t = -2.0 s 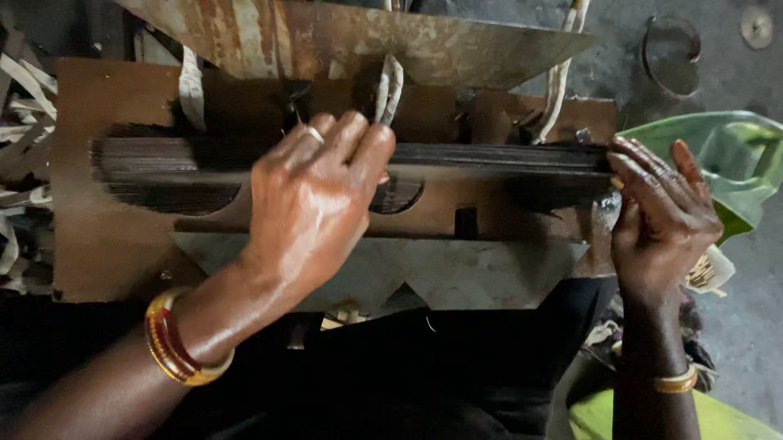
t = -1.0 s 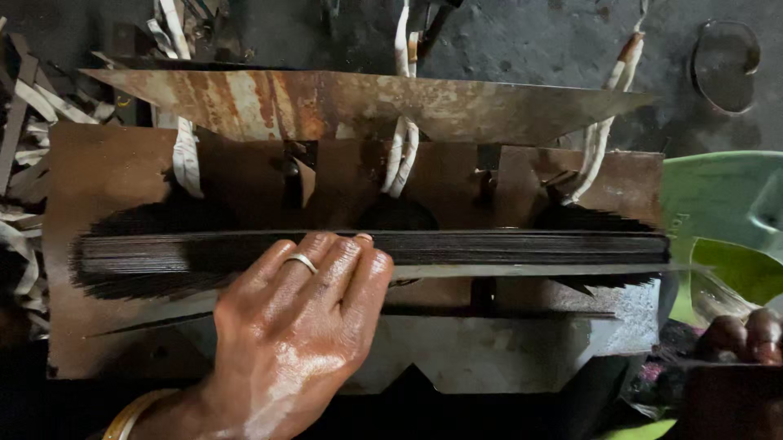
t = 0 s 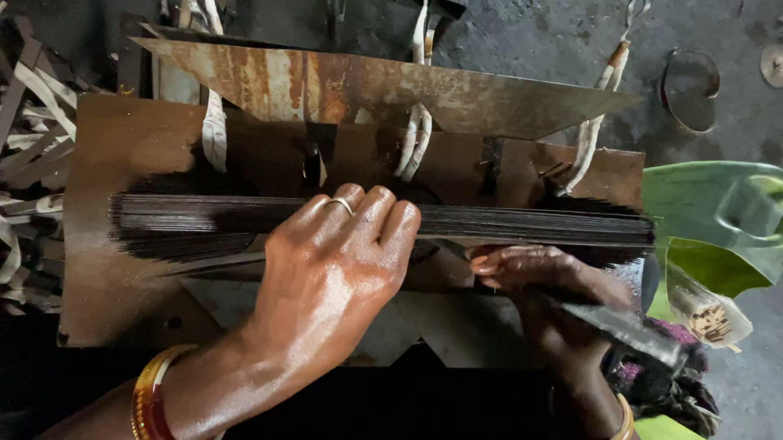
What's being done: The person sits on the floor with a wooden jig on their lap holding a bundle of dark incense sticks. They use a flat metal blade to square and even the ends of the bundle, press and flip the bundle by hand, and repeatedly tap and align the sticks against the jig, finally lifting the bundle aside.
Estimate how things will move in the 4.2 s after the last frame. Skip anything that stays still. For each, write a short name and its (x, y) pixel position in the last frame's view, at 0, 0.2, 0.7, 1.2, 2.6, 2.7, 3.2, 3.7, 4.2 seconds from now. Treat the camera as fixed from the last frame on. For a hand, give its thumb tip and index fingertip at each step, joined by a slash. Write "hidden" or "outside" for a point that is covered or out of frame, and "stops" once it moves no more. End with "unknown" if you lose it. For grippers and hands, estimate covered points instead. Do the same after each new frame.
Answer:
flat pointed metal blade: (573, 310) (578, 358) (659, 282) hidden (662, 303) (662, 303) (662, 303) (662, 303) hidden
thin grey notched metal sheet: (422, 240) (423, 237) (410, 230) (407, 230) (402, 231) (402, 231) hidden hidden hidden
thin grey notched metal sheet: (416, 315) (416, 315) (416, 315) (416, 315) (416, 315) (416, 315) (427, 318) (423, 316) (436, 334)
left hand: (382, 230)/(383, 236) (386, 231)/(385, 224) (391, 238)/(396, 163) (396, 232)/(395, 146) (374, 239)/(391, 154) (376, 236)/(387, 161) (418, 348)/(405, 271) (411, 364)/(399, 285) (382, 340)/(408, 322)
right hand: (510, 267)/(501, 265) (538, 337)/(528, 310) (657, 280)/(659, 249) (546, 259)/(559, 185) (519, 230)/(486, 204) (509, 238)/(485, 203) (465, 370)/(474, 290) (454, 360)/(470, 292) (492, 331)/(519, 305)

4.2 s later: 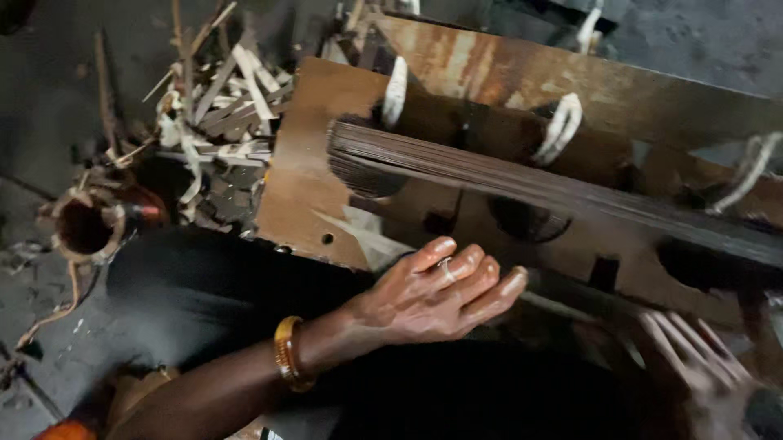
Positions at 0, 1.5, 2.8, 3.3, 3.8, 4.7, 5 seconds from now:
thin grey notched metal sheet: (532, 299) (462, 178) (470, 177) (479, 179) (477, 172) stops
left hand: (482, 290)/(514, 273) (307, 119)/(294, 125) (287, 128)/(300, 120) (290, 119)/(295, 122) (293, 118)/(299, 115) (291, 129)/(302, 116) (302, 134)/(308, 124)
right hand: (584, 321)/(622, 295) (610, 237)/(622, 217) (603, 220)/(606, 195) (604, 225)/(608, 200) (599, 226)/(599, 203) (608, 220)/(611, 196) (616, 227)/(618, 208)

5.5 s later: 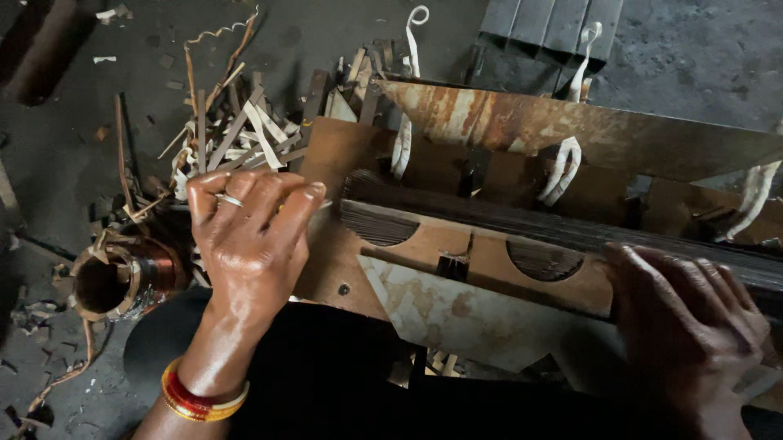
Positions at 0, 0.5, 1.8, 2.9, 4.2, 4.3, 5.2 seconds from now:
thin grey notched metal sheet: (489, 231) (493, 233) (542, 243) (539, 243) hidden hidden hidden
thin grey notched metal sheet: (538, 329) (538, 329) (538, 329) (538, 329) (558, 334) (563, 340) (593, 275)
left hand: (304, 195)/(312, 195) (326, 204)/(322, 207) (451, 232)/(506, 160) (477, 247)/(532, 162) (531, 377)/(527, 299) (527, 381)/(532, 309) (569, 242)/(644, 250)
right hand: (618, 269)/(620, 252) (634, 272)/(637, 256) (613, 266)/(622, 202) (627, 270)/(629, 218) (573, 383)/(610, 322) (581, 394)/(623, 329) outside

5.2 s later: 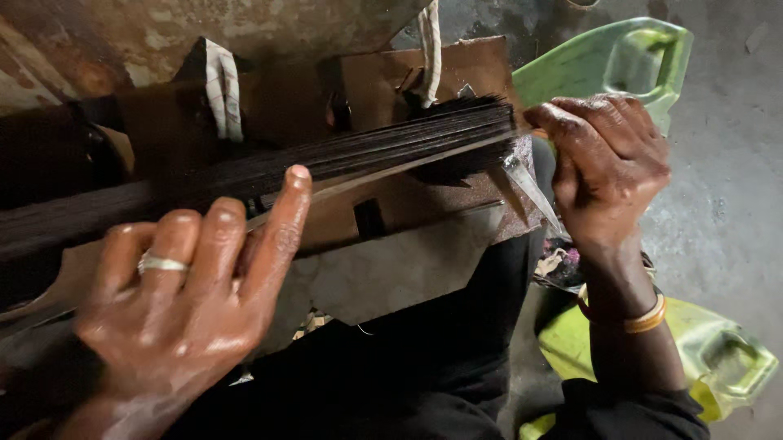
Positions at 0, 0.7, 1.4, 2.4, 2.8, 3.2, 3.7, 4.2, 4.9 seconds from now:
thin grey notched metal sheet: (263, 220) (259, 198) (266, 195) (222, 207) (216, 209) (213, 212) hidden hidden hidden
thin grey notched metal sheet: (306, 284) (306, 284) (306, 284) (306, 284) (306, 284) (306, 284) (312, 287) (308, 269) (234, 260)
left hand: (206, 197)/(301, 165) (224, 192)/(306, 147) (215, 192)/(200, 203) (195, 222)/(113, 101) (185, 227)/(90, 109) (188, 231)/(90, 118) (288, 301)/(252, 245) (301, 342)/(253, 267) outside
right hand: (559, 127)/(537, 115) (577, 93)/(532, 92) (550, 151)/(514, 112) (397, 163)/(341, 138) (391, 164)/(320, 147) (370, 166)/(316, 152) (342, 300)/(328, 228) (351, 318)/(337, 241) (391, 242)/(387, 211)

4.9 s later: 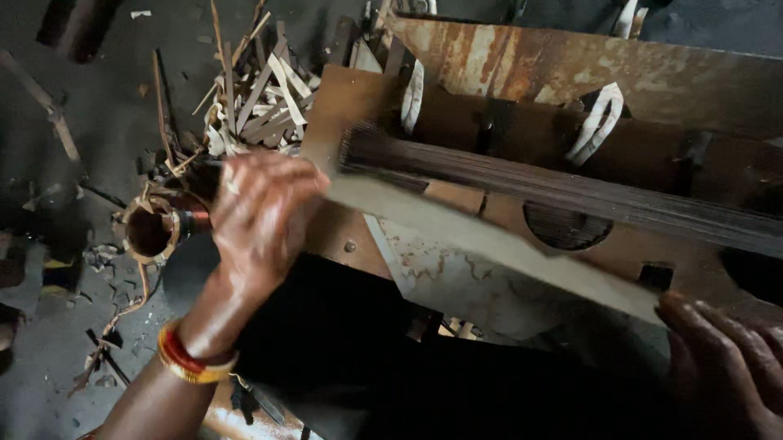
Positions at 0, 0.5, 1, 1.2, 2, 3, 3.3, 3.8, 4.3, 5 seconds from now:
thin grey notched metal sheet: (514, 253) (499, 196) (502, 190) (505, 185) (560, 209) (570, 203) (568, 205) (564, 208) (562, 214) hidden
thin grey notched metal sheet: (532, 306) (532, 306) (532, 306) (532, 306) (532, 306) (532, 306) (532, 306) (532, 306) (532, 306) (567, 307)
left hand: (317, 184)/(323, 178) (312, 140)/(306, 145) (291, 130)/(312, 133) (292, 120)/(316, 130) (426, 186)/(441, 121) (492, 204)/(551, 115) (507, 206)/(567, 106) (527, 208)/(589, 111) (541, 217)/(590, 106) (530, 348)/(531, 254)
right hand: (653, 321)/(674, 290) (660, 266)/(666, 251) (662, 261)/(663, 212) (658, 263)/(670, 211) (695, 243)/(709, 225) (672, 240)/(700, 170) (685, 244)/(697, 179) (709, 245)/(709, 187) (705, 240)/(710, 187) (597, 358)/(633, 285)

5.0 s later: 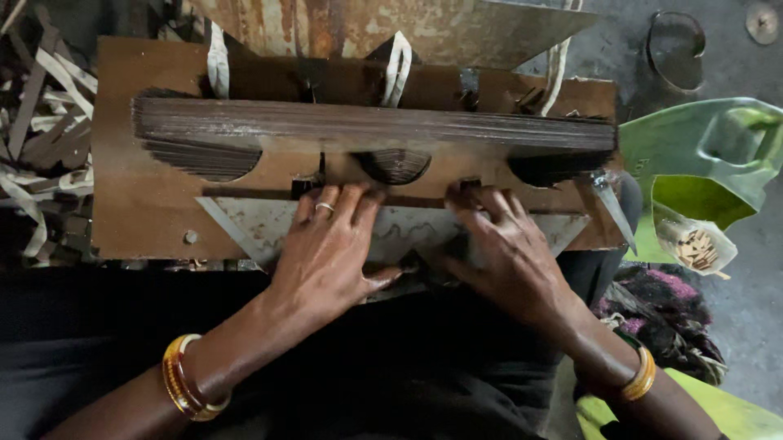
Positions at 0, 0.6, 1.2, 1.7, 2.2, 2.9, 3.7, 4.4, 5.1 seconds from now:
thin grey notched metal sheet: (410, 229) (417, 224) (424, 172) (426, 149) (413, 141) (409, 139) (402, 143) (392, 143) (386, 145)
left hand: (395, 277)/(374, 195) (391, 274)/(376, 202) (339, 168)/(400, 164) (387, 139)/(450, 118) (381, 117)/(387, 118) (372, 126)/(376, 132) (386, 128)/(376, 126) (374, 154)/(384, 61) (355, 160)/(362, 62)
right hand: (443, 264)/(451, 196) (441, 265)/(460, 203) (657, 160)/(619, 142) (666, 155)/(639, 145) (637, 155)/(619, 128) (622, 154)/(608, 123) (618, 154)/(604, 125) (511, 158)/(494, 113) (512, 141)/(468, 118)

